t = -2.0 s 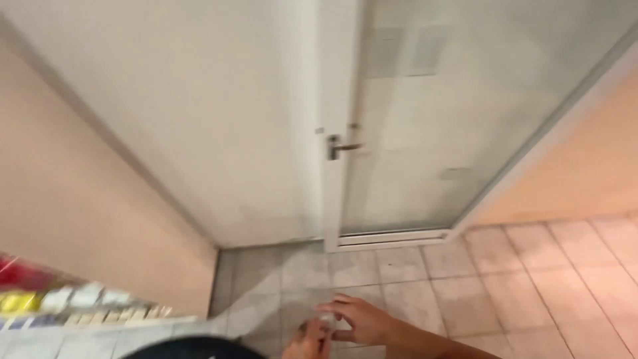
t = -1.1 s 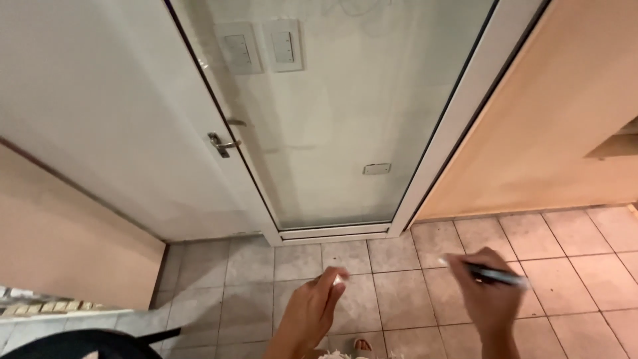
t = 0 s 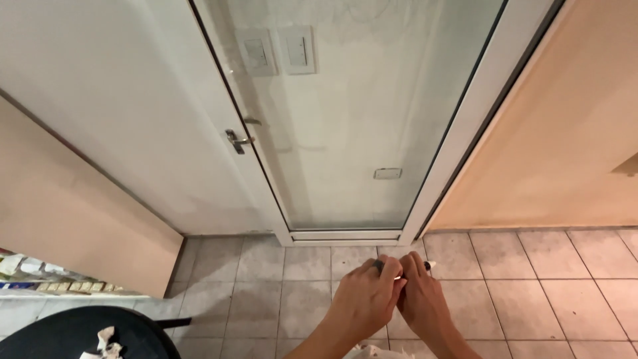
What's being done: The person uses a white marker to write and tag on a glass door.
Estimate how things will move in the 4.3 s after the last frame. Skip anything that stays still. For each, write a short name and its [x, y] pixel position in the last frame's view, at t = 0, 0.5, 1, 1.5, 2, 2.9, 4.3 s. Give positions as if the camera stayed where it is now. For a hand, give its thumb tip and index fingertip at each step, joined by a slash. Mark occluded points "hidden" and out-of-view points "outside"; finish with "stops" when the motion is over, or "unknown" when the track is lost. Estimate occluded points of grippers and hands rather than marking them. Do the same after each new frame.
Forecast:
white paint marker with black barrel: [417, 268] [414, 281] [416, 269] [372, 190] [319, 120] [253, 49] [208, 41]
white marker cap: hidden hidden [420, 249] [383, 196] [334, 126] [259, 64] [211, 55]
left hand: [401, 279]/[392, 274] [389, 291]/[398, 283] [354, 261]/[364, 237] [260, 196]/[266, 186] [190, 84]/[162, 71] [186, 87]/[190, 83] [186, 83]/[202, 82]
right hand: [397, 279]/[397, 275] [401, 289]/[400, 282] [405, 270]/[411, 276] [360, 185]/[365, 184] [305, 109]/[308, 111] [240, 36]/[247, 35] [200, 28]/[202, 23]

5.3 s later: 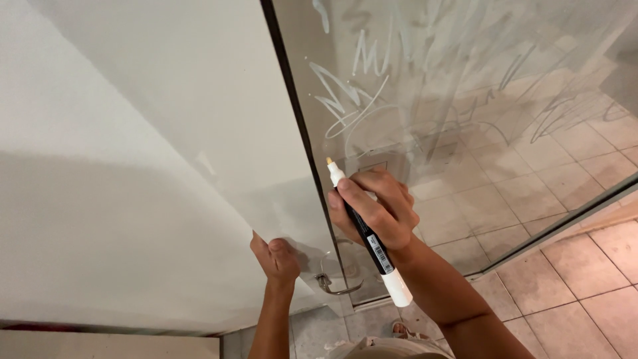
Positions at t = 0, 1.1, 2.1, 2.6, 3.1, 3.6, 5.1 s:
white paint marker with black barrel: [368, 234] [376, 246] [414, 253] [581, 269] [519, 225] [529, 204] outside
white marker cap: [397, 288] [410, 296] [449, 303] [630, 329] [575, 266] [571, 254] hidden
left hand: [273, 244]/[286, 222] [270, 247]/[283, 223] [270, 248]/[278, 223] [265, 248]/[266, 258] [264, 245]/[267, 263] [269, 244]/[276, 264] [267, 244]/[275, 264]
right hand: [334, 196]/[338, 187] [341, 209]/[345, 200] [370, 214]/[381, 204] [554, 218]/[565, 221] [478, 186]/[482, 187] [496, 168]/[511, 165] outside

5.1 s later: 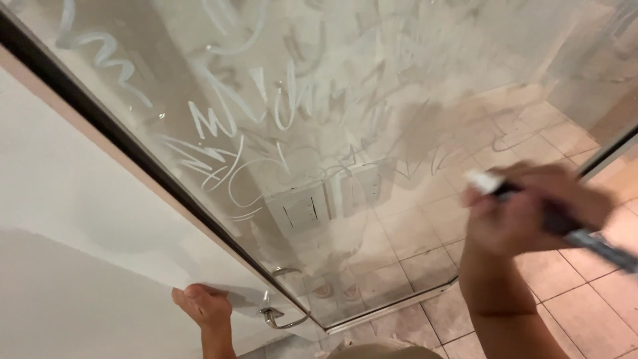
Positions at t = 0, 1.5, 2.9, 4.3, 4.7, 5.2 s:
white paint marker with black barrel: [563, 224] [575, 210] [535, 194] [535, 179] [543, 179] [550, 180]
white marker cap: hidden hidden [595, 256] [598, 236] [603, 237] [605, 237]
right hand: [496, 178]/[541, 180] [545, 169]/[560, 169] [508, 152]/[516, 147] [502, 130]/[508, 128] [508, 129]/[493, 140] [519, 134]/[525, 133]

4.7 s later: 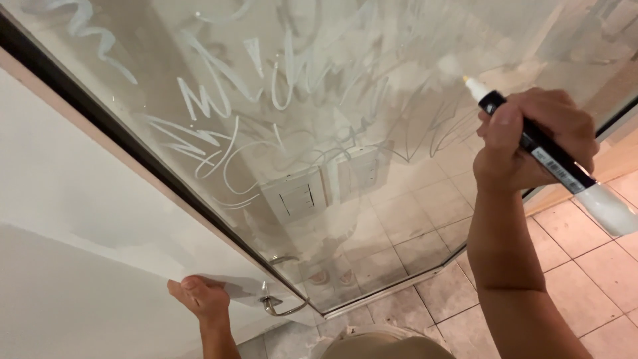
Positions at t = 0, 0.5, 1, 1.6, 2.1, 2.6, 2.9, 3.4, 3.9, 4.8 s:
white paint marker with black barrel: [546, 155] [553, 155] [559, 148] [570, 154] [549, 138] [548, 154] [538, 151] [523, 166] [635, 190] [443, 333]
white marker cap: [607, 210] [609, 210] [615, 206] [626, 216] [606, 203] [611, 218] [599, 213] [586, 228] [541, 292] [494, 358]
left hand: [188, 282]/[197, 297] [186, 281]/[198, 299] [187, 283]/[198, 298] [187, 284]/[197, 298] [186, 285]/[199, 297] [188, 283]/[202, 298] [188, 284]/[195, 294] [188, 283]/[193, 293] [183, 284]/[199, 298] [200, 291]/[214, 282]
right hand: [512, 104]/[494, 118] [522, 109]/[527, 109] [534, 98]/[534, 105] [548, 103]/[551, 102] [521, 84]/[529, 85] [515, 99]/[517, 97] [504, 97]/[512, 96] [488, 114]/[500, 113] [618, 187]/outside [405, 319]/[404, 307]

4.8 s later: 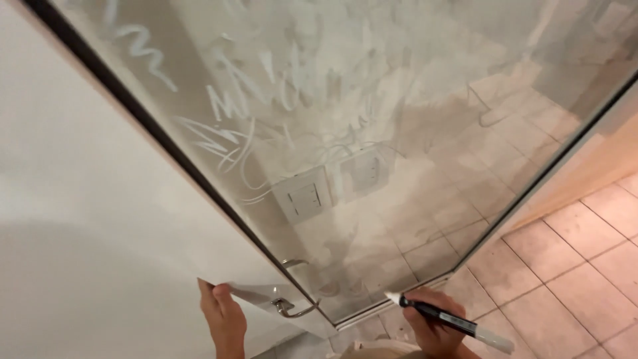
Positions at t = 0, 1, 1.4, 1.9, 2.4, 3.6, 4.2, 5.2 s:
white paint marker with black barrel: [446, 319] outside outside outside outside [352, 314] [353, 266] [294, 273]
white marker cap: [494, 340] outside hidden hidden hidden [393, 345] [373, 313] [322, 313]
left hand: [215, 288]/[227, 282] [224, 329]/[226, 325] [264, 312]/[266, 312] [280, 347]/[287, 348] [214, 338]/[220, 338] [168, 268]/[207, 262] [172, 267]/[198, 276] [200, 266]/[200, 280]
right hand: [409, 307]/[408, 297] outside outside outside [384, 357]/[390, 353] [317, 290]/[327, 284] [329, 224]/[330, 231] [266, 239]/[272, 236]

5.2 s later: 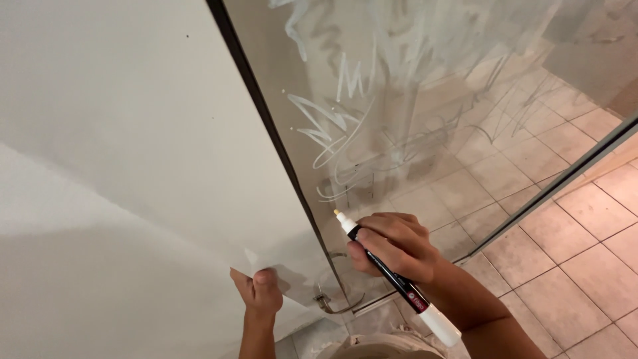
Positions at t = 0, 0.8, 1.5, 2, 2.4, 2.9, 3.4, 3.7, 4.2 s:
white paint marker with black barrel: [395, 278] [417, 281] [431, 274] [456, 267] [454, 251] [438, 262] [483, 242] [489, 234] [474, 250]
white marker cap: [440, 325] [453, 326] [467, 318] [506, 310] [499, 303] [480, 309] [525, 291] [533, 288] [512, 293]
left hand: [262, 268]/[257, 282] [261, 274]/[248, 290] [258, 275]/[246, 291] [257, 273]/[249, 285] [259, 271]/[255, 279] [247, 275]/[243, 285] [249, 278]/[244, 287] [250, 279]/[251, 290] [249, 277]/[250, 281]
right hand: [353, 240]/[363, 236] [390, 233]/[391, 243] [399, 232]/[405, 233] [418, 229]/[413, 238] [420, 205]/[422, 203] [405, 218]/[405, 217] [453, 197]/[454, 195] [459, 185]/[461, 183] [445, 206]/[447, 206]

